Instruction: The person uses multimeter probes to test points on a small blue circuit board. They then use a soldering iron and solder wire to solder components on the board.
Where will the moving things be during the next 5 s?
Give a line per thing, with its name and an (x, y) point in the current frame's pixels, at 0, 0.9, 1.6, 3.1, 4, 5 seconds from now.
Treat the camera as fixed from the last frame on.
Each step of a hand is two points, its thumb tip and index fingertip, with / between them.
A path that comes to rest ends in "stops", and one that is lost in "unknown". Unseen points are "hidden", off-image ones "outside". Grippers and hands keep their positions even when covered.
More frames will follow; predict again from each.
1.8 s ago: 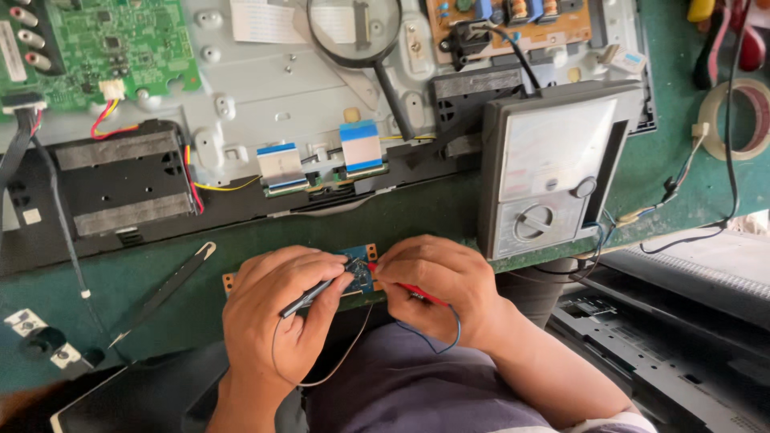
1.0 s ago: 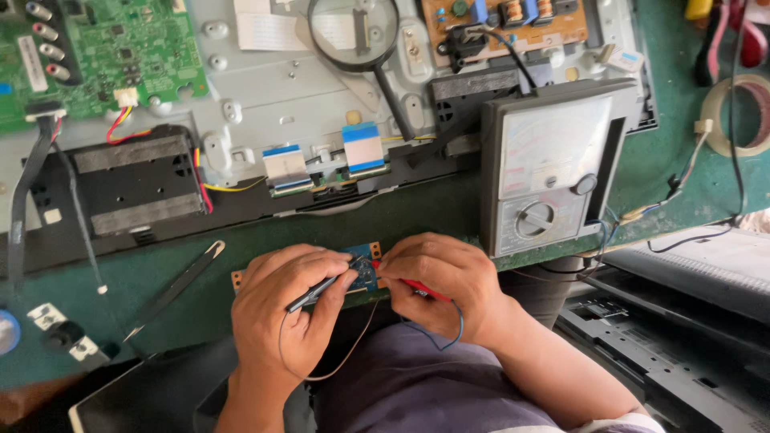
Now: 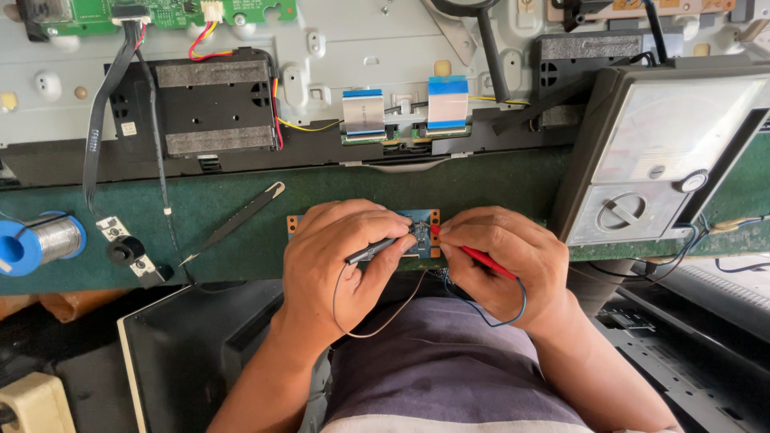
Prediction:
red multimeter probe: (476, 255) (475, 255) (487, 253) (451, 259) (441, 260) (441, 261)
black multimeter probe: (375, 249) (374, 249) (364, 252) (340, 256) stops
left hand: (411, 239)/(406, 239) (410, 241)/(405, 240) (402, 245)/(400, 240) (372, 242)/(362, 237) stops
right hand: (446, 247)/(449, 246) (444, 248)/(447, 246) (460, 247)/(459, 244) (425, 245)/(427, 248) (415, 242)/(414, 252) (414, 249)/(413, 254)

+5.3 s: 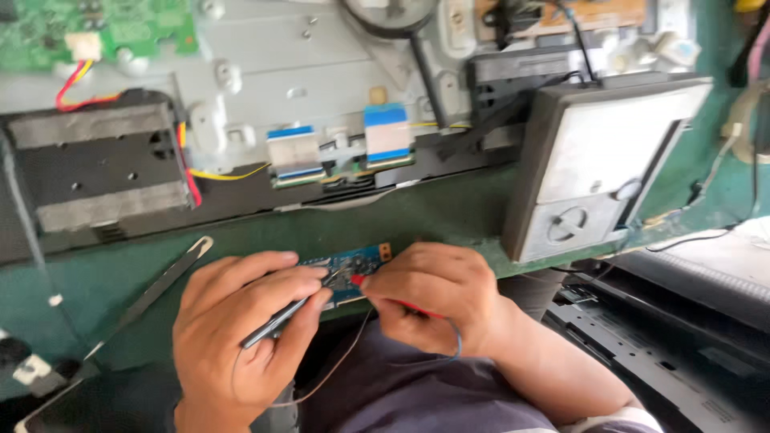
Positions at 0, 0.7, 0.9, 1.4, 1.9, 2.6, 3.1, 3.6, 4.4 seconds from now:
left hand: (320, 294)/(317, 290) (315, 303)/(309, 298) (315, 301)/(307, 300) (315, 299)/(306, 298) (315, 300)/(306, 298) (314, 300)/(314, 298) (319, 303)/(316, 299) (321, 301)/(318, 298) (303, 300)/(297, 298)
right hand: (374, 293)/(366, 297) (361, 303)/(364, 304) (366, 291)/(365, 297) (363, 287)/(366, 296) (365, 290)/(367, 295) (368, 300)/(364, 301) (373, 300)/(369, 301) (371, 306)/(368, 301) (374, 288)/(378, 291)

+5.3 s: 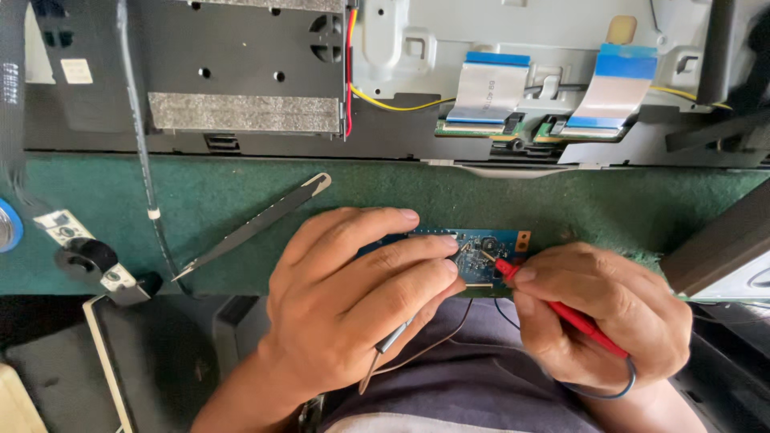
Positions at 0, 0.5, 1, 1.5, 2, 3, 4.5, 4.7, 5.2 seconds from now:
red multimeter probe: (563, 310) (562, 315) (557, 310) (556, 302) (541, 293) (551, 299) (537, 295) stops
right hand: (521, 284)/(532, 286) (522, 285)/(530, 291) (518, 283)/(525, 288) (520, 271)/(530, 279) (500, 272)/(514, 272) (509, 286)/(514, 280) (503, 286)/(503, 283) stops

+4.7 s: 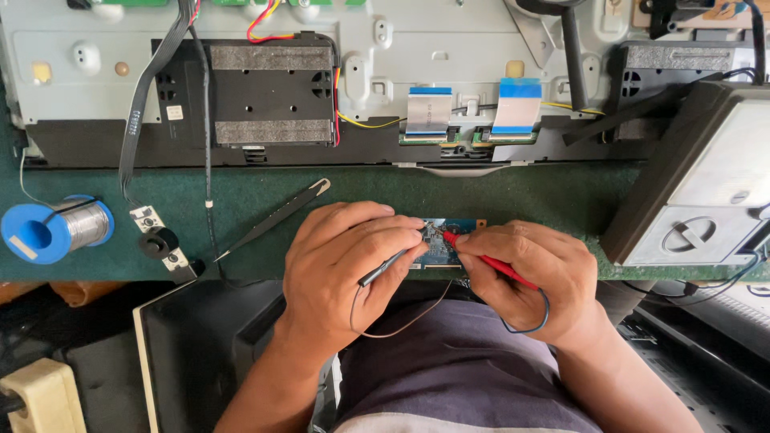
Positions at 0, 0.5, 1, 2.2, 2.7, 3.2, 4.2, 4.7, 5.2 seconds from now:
red multimeter probe: (491, 262) (491, 260) (493, 264) (561, 246) (573, 249) (560, 263) (509, 278) stops
black multimeter probe: (387, 263) (389, 264) (385, 265) (390, 273) (386, 280) (388, 281) (396, 284) stops
left hand: (421, 250)/(418, 243) (424, 248)/(424, 243) (420, 255)/(419, 246) (426, 259)/(420, 255) (427, 265)/(420, 258) (425, 267)/(420, 261) (428, 276)/(422, 268) stops
right hand: (464, 257)/(465, 253) (466, 255)/(465, 251) (470, 263)/(472, 257) (532, 247)/(542, 233) (555, 244)/(552, 235) (535, 256)/(537, 251) (478, 268)/(475, 272) stops

